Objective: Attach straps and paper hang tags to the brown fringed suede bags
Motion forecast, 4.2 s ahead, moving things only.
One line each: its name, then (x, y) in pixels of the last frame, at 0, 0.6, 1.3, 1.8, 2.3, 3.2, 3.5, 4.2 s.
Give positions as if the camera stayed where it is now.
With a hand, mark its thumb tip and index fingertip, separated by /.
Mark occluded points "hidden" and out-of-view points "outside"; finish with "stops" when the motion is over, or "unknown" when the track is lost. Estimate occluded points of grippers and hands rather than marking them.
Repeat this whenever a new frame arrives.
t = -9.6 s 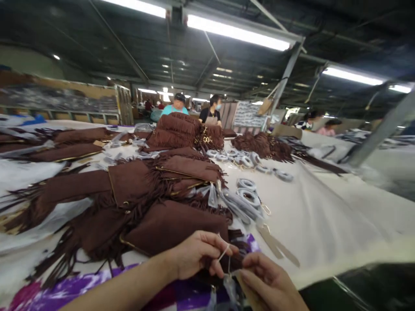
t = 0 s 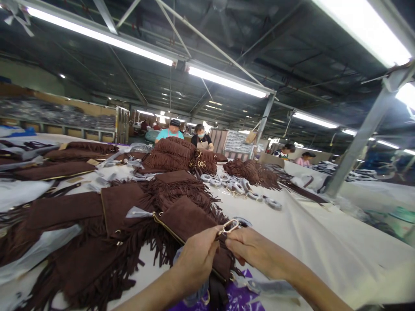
brown fringed suede bag: (191, 225) (191, 225) (191, 225) (202, 235) (203, 231) (204, 229) (201, 230) (199, 230)
plastic-wrapped coiled strap with gold clasps: (196, 289) (202, 285) (217, 289) outside outside outside outside outside
left hand: (219, 243)/(230, 242) (228, 247)/(240, 240) (261, 233)/(249, 250) (193, 248)/(195, 248) (210, 234)/(206, 238) unknown
right hand: (227, 242)/(240, 259) (229, 255)/(240, 275) (244, 250)/(240, 256) (258, 289)/(256, 309) (227, 283)/(229, 296) (236, 273)/(239, 292) (232, 264)/(234, 277) (235, 263)/(235, 272)

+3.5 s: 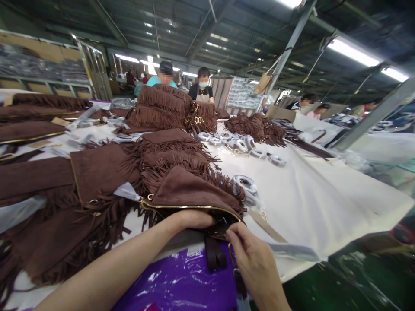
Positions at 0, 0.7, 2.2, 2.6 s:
brown fringed suede bag: (193, 195) (191, 196) (174, 191) (179, 195)
plastic-wrapped coiled strap with gold clasps: (239, 292) (247, 310) (228, 259) (230, 265)
left hand: (213, 222)/(219, 218) (217, 214)/(226, 218) (221, 206)/(217, 199) (221, 208)/(222, 215)
right hand: (228, 231)/(229, 242) (231, 225)/(231, 233) (230, 202)/(231, 200) (229, 207)/(228, 206)

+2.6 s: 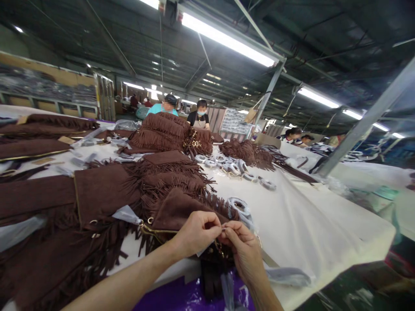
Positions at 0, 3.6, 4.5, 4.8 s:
brown fringed suede bag: (182, 216) (195, 245) (198, 238) (194, 239)
left hand: (219, 230)/(220, 236) (139, 284)/(152, 266) (149, 284)/(148, 299) (145, 309)/(154, 290)
right hand: (226, 229)/(225, 228) outside (229, 253)/(230, 236) (215, 257)/(217, 231)

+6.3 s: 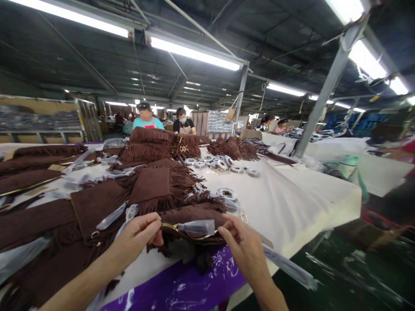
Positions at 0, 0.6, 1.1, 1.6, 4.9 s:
brown fringed suede bag: (191, 220) (200, 225) (186, 229) (192, 235) hidden
left hand: (165, 221)/(159, 239) (181, 226)/(170, 246) (175, 253)/(166, 268) (178, 262)/(171, 283) outside
right hand: (222, 229)/(220, 221) (236, 239)/(234, 240) (205, 244)/(197, 232) (200, 278)/(204, 259) unknown

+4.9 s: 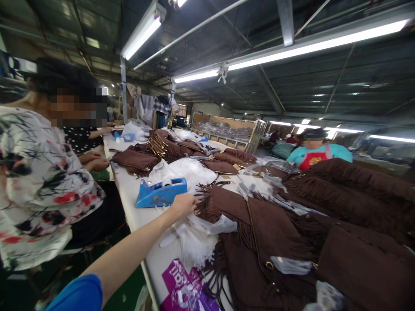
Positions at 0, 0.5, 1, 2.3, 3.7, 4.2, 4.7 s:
left hand: (195, 205)/(196, 208) (207, 177)/(202, 180) unknown

